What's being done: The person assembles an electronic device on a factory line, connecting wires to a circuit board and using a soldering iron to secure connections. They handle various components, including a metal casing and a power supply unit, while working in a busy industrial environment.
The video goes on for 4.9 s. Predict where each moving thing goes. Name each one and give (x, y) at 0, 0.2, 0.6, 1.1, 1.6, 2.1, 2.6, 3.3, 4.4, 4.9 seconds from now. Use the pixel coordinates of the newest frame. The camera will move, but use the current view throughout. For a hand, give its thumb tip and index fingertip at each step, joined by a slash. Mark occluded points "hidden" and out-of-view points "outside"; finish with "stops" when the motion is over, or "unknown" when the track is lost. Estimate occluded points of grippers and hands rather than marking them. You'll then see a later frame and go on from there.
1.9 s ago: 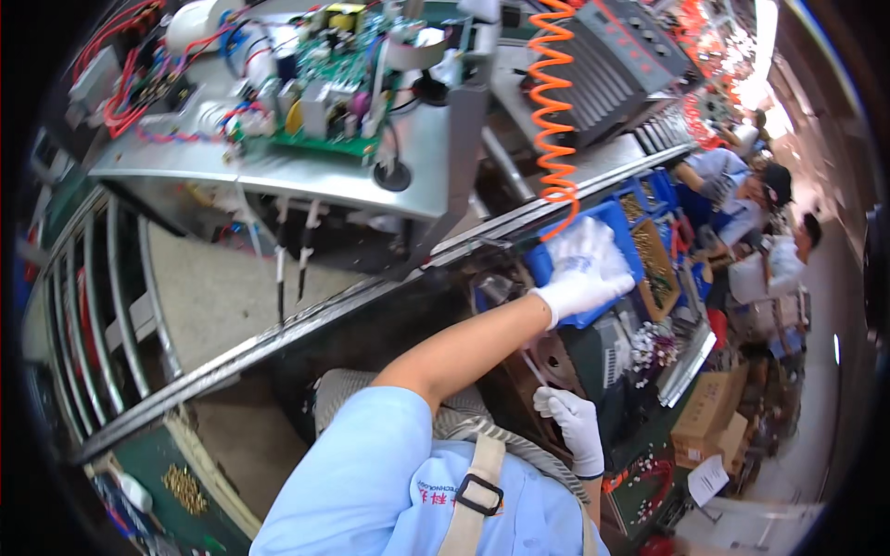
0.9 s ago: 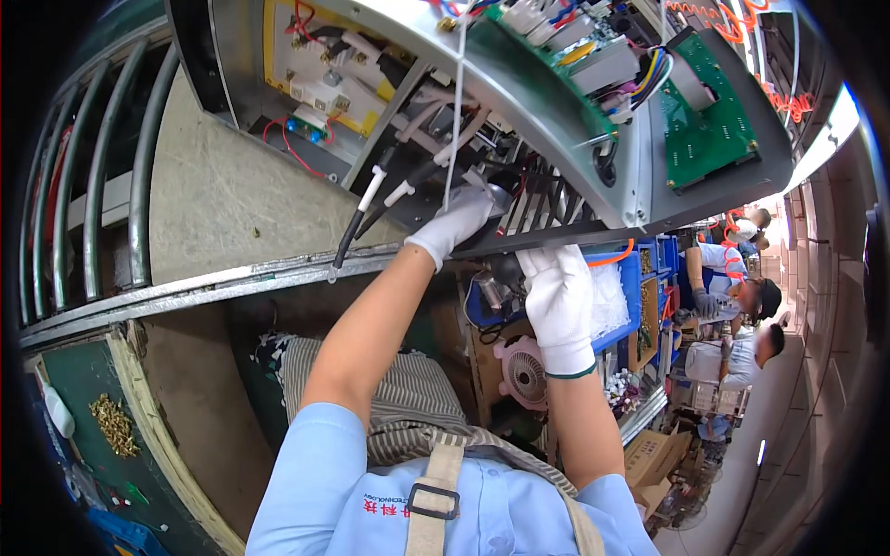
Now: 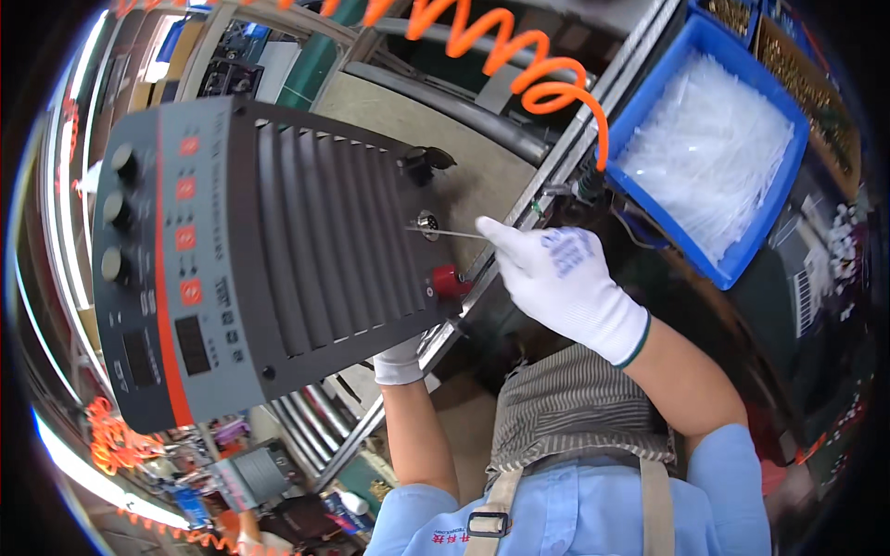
white cable tie: (449, 234) (433, 225) (413, 222) hidden hidden hidden hidden hidden hidden hidden
left hand: (384, 278)/(384, 260) (372, 282)/(372, 263) (365, 284)/(364, 265) (416, 265)/(418, 246) (446, 249)/(452, 255) (439, 255)/(446, 253) (441, 262)/(454, 246) (465, 246)/(465, 236) (485, 230)/(479, 215) (441, 255)/(431, 231)
right hand: (509, 258)/(492, 228) (484, 252)/(473, 219) (460, 257)/(455, 221) (433, 210)/(427, 196) (496, 192)/(490, 168) (509, 189)/(504, 167) (517, 183)/(512, 162) (517, 189)/(513, 171) (506, 194)/(501, 180) (486, 205)/(480, 192)

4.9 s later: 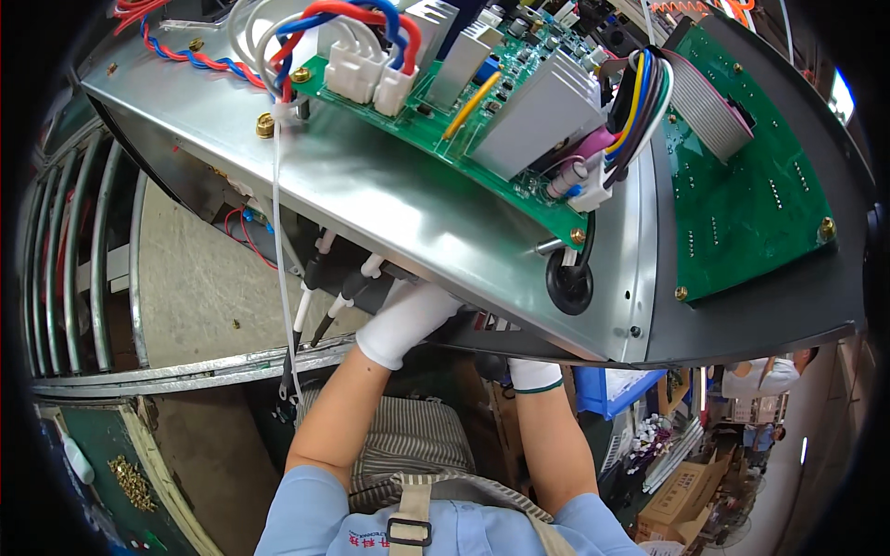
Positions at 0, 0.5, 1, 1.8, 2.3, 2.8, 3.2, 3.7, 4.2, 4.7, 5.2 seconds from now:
right hand: (523, 287)/(523, 274) (518, 284)/(518, 272) (482, 265)/(480, 253) (480, 268)/(476, 254) (477, 274)/(478, 260) (474, 278)/(476, 266) (485, 277)/(490, 268) (528, 282)/(526, 273) (574, 250)/(563, 239) (567, 297)/(561, 276) (565, 310)/(569, 281)

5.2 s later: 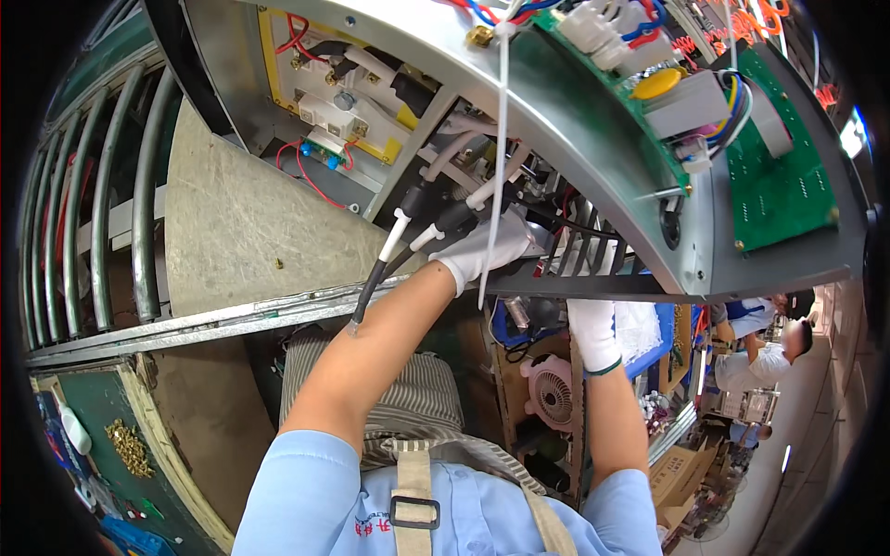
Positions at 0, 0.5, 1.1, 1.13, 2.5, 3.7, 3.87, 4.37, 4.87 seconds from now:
open-frame grey welding machine: (508, 146) (508, 146) (461, 94) (454, 93) (345, 130) (265, 78) (259, 52) (279, 52) (279, 52)
short black-and-white cable with lug: (414, 246) (414, 246) (414, 246) (414, 246) hidden hidden hidden hidden outside
left hand: (518, 245)/(517, 244) (511, 251)/(511, 252) (502, 276)/(505, 258) (505, 275)/(506, 261) (179, 298)/(176, 290) (75, 155)/(90, 111) (79, 123)/(98, 55) outside outside
right hand: (579, 275)/(585, 245) (567, 253)/(579, 230) (528, 305)/(535, 283) (517, 302)/(522, 290) (582, 269)/(601, 231) (480, 2)/outside outside outside outside

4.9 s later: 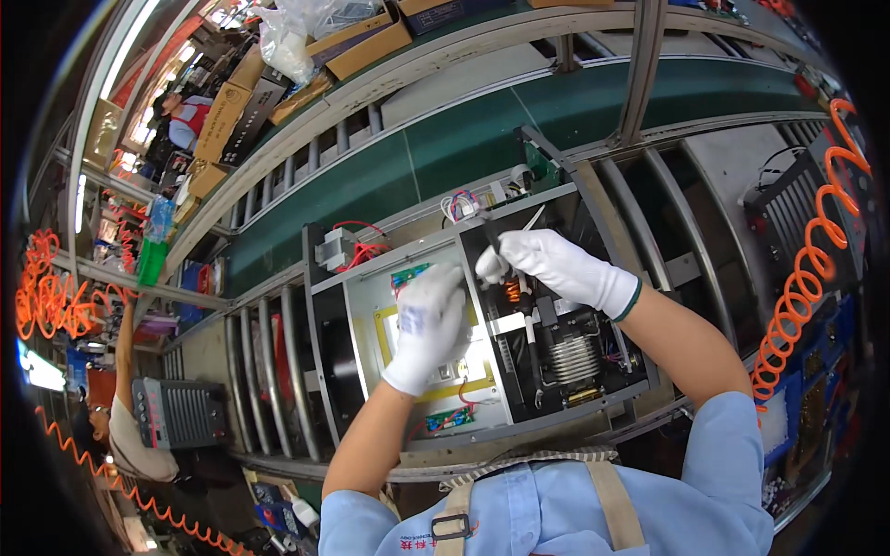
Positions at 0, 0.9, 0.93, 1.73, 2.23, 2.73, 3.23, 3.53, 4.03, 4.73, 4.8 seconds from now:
short black-and-white cable with lug: (489, 232) (508, 269) (508, 270) (500, 277) (505, 271) hidden hidden hidden (459, 292) (446, 304) (446, 303)
left hand: (455, 290)/(455, 269) (458, 302)/(461, 274) (459, 301)/(464, 273) (473, 309)/(465, 273) (466, 300)/(458, 274) (466, 310)/(452, 298) (446, 308)/(439, 297) (431, 307)/(420, 302) (416, 319)/(403, 311) (431, 328)/(415, 321) (430, 327)/(414, 320)
right hand: (498, 246)/(489, 276) (511, 272)/(543, 279) (513, 271)/(544, 278) (496, 276)/(522, 282) (509, 249)/(507, 266) (494, 272)/(497, 265) (517, 295)/(513, 270) (506, 301)/(502, 264) (503, 302)/(499, 265) (488, 296)/(498, 283) (492, 302)/(498, 284)

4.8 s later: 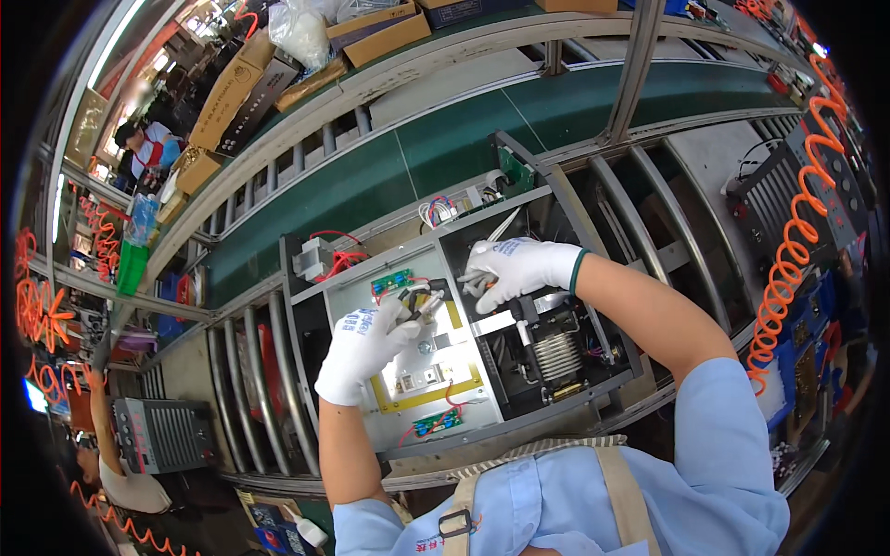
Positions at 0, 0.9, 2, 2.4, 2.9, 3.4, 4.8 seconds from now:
long black-and-white cable with lug: (527, 342) hidden (442, 330) (435, 344) (432, 367) (389, 358) (395, 360)
left hand: (413, 329)/(397, 323) (474, 374)/(459, 379) (454, 352)/(448, 340) (454, 312)/(442, 278) (438, 301)/(425, 282) (403, 314)/(389, 318) (352, 341)/(337, 346)
right hand: (476, 300)/(481, 283) (538, 333)/(503, 321) (512, 305)/(540, 286) (481, 287)/(498, 269) (473, 252)/(493, 254) (427, 247)/(443, 261) (410, 261)/(422, 271)

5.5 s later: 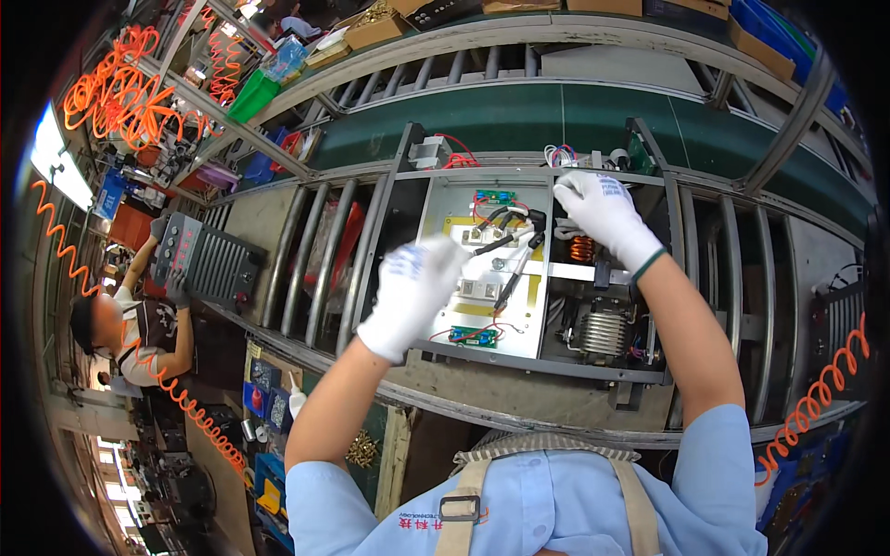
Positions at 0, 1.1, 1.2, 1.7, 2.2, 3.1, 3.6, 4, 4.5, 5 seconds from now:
pneumatic screwdriver: hidden hidden hidden hidden hidden hidden hidden (683, 482) (684, 467) (678, 543)
long black-and-white cable with lug: (517, 272) (517, 272) (517, 272) (517, 272) (503, 257) hidden hidden hidden hidden hidden
short black-and-white cable with lug: (489, 246) (503, 267) (496, 263) (490, 246) (479, 248) (479, 248) hidden hidden hidden hidden
left hand: (467, 259)/(456, 259) (489, 280)/(486, 301) (484, 270)/(476, 289) (487, 263)/(480, 280) (485, 278)/(475, 289) (428, 290)/(451, 287) (386, 450)/(376, 438) (375, 430)/(373, 427) (430, 429)/(436, 421) (526, 429)/(544, 422)
right hand: (555, 191)/(559, 197) (510, 270)/(513, 248) (503, 264)/(512, 240) (497, 241)/(517, 236) (516, 267)/(505, 249) (518, 248)/(508, 238) (501, 301)/(489, 280) (577, 488)/(578, 483) (687, 443)/(692, 437) (734, 517)/(779, 431)

